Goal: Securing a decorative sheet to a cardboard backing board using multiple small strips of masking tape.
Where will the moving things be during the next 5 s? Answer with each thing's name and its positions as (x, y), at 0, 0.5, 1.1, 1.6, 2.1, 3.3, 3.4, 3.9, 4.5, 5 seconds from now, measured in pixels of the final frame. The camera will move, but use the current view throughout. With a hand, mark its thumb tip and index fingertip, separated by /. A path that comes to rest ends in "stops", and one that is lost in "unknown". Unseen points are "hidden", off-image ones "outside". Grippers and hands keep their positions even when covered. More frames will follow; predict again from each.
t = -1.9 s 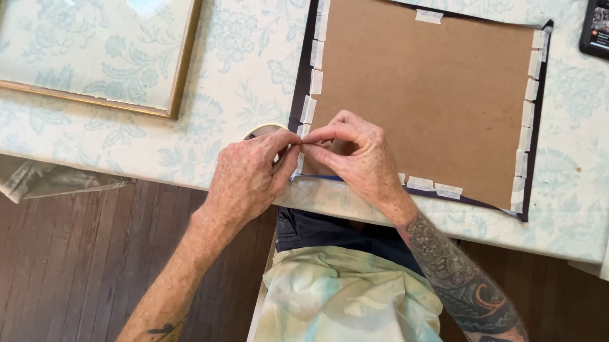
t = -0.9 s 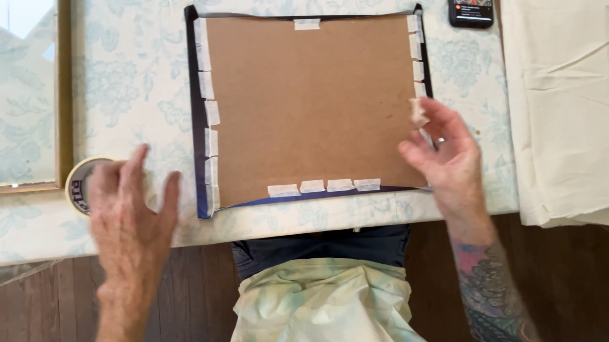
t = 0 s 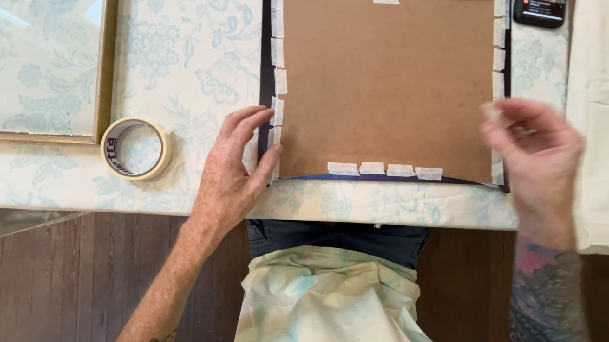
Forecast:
cardboard backing board with dark blue sheet: (386, 85) (378, 122) stops
small strip of masking tape: (492, 113) (322, 182) (319, 171) (313, 172) stops
left hand: (275, 146)/(272, 113) (315, 191)/(309, 157) (317, 174)/(315, 171) (305, 168)/(307, 170) (297, 171)/(305, 155) stops
right hand: (483, 124)/(501, 103) (325, 185)/(325, 169) (322, 172)/(320, 168) (317, 171)/(318, 168) (313, 175)/(323, 162) (316, 174)/(326, 160) (317, 175)/(325, 161) (313, 178)/(324, 161) (312, 180)/(323, 162) (318, 179)/(322, 160)

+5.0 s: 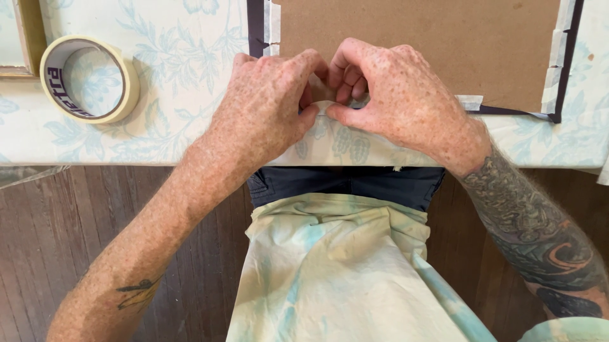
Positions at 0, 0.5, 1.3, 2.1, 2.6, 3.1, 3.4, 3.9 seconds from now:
left hand: (305, 106)/(319, 83) (322, 111)/(312, 93) (286, 107)/(314, 86) (283, 118)/(312, 73) (316, 116)/(312, 103) (318, 104)/(315, 111) (314, 116)/(307, 112) (316, 111)/(313, 111)
right hand: (331, 114)/(337, 88) (335, 114)/(336, 88) (328, 114)/(336, 87) (316, 120)/(336, 76) (358, 108)/(346, 81) (333, 121)/(334, 108) (329, 116)/(338, 106) (335, 124)/(333, 104)

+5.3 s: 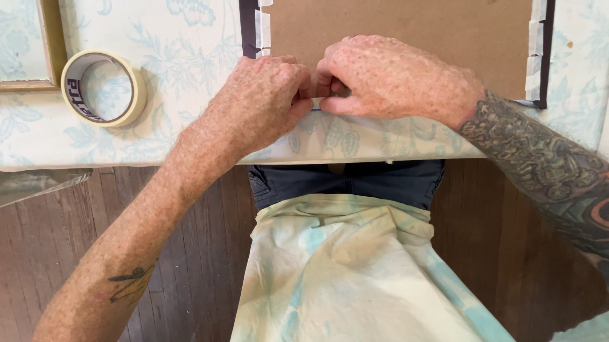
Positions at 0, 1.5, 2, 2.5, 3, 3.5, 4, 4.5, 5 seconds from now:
left hand: (302, 98)/(299, 104) (306, 96)/(292, 97) (296, 94)/(294, 101) (296, 98)/(292, 102) (323, 100)/(295, 93) (309, 109)/(280, 82) (331, 149)/(317, 89) (299, 125)/(288, 89) (267, 134)/(255, 108)
right hand: (328, 106)/(335, 99) (323, 100)/(343, 96) (326, 100)/(348, 99) (327, 100)/(343, 100) (330, 110)/(337, 89) (329, 108)/(349, 81) (355, 114)/(340, 93) (353, 94)/(347, 97) (304, 98)/(323, 100)

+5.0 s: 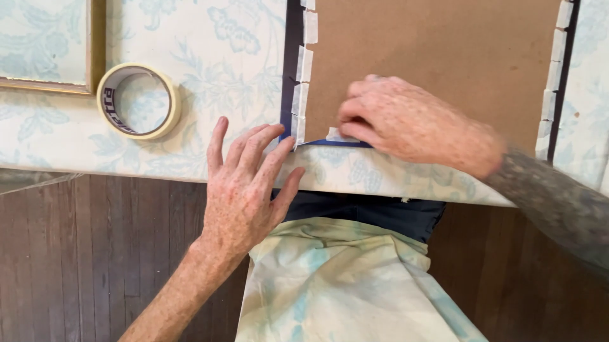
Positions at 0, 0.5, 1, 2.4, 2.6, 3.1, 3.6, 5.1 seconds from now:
roll of masking tape: (138, 101) (138, 101) (138, 101) (138, 101) (138, 101) (138, 101) (138, 101) (157, 113)
left hand: (299, 164)/(292, 139) (285, 168)/(279, 148) (272, 167)/(259, 141) (295, 137)/(298, 132) (297, 138)/(296, 134) (296, 134)/(292, 133) (295, 149)/(297, 132) (184, 149)/(182, 124)
right hand: (334, 131)/(350, 134) (338, 141)/(349, 146) (319, 129)/(332, 136) (308, 136)/(315, 138) (310, 134)/(313, 136) (303, 141)/(311, 140) (311, 134)/(314, 133) (190, 106)/(179, 76)

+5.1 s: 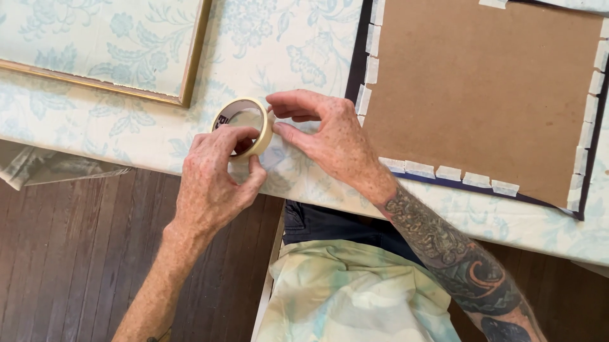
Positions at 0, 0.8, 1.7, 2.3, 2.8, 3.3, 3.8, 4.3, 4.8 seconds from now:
roll of masking tape: (242, 128) (248, 122) (213, 113) (221, 119) stops
small strip of masking tape: hidden (285, 123) (306, 193) (375, 171) (375, 163) (369, 165) (366, 164) stops
left hand: (252, 161)/(256, 140) (282, 130)/(288, 125) (251, 128)/(254, 94) (359, 179)/(371, 156) (365, 157)/(371, 146) (359, 158)/(367, 147) (354, 159)/(365, 144) stops
right hand: (269, 126)/(264, 101) (287, 126)/(285, 115) (302, 200)/(302, 183) (386, 176)/(381, 169) (378, 160)/(379, 156) (378, 162)/(377, 160) (370, 165)/(375, 161) (365, 167)/(376, 163) (362, 169)/(376, 163)

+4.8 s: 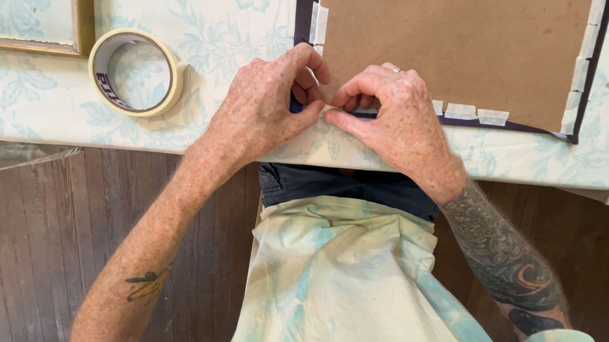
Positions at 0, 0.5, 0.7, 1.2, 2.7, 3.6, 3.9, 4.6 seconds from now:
small strip of masking tape: (325, 111) (333, 110) (332, 110) (335, 110) (322, 114) (331, 108) (332, 106) (338, 109)
left hand: (314, 107)/(320, 84) (318, 107)/(323, 89) (316, 112)/(326, 93) (323, 106)/(319, 106) (309, 113)/(313, 107) (340, 110)/(324, 99) (327, 105)/(333, 94) (315, 113)/(328, 100)
right hand: (326, 118)/(341, 108) (325, 112)/(341, 105) (326, 126)/(336, 102) (343, 109)/(342, 94) (331, 115)/(327, 115) (363, 104)/(356, 91) (365, 105)/(356, 91) (351, 116)/(337, 92)

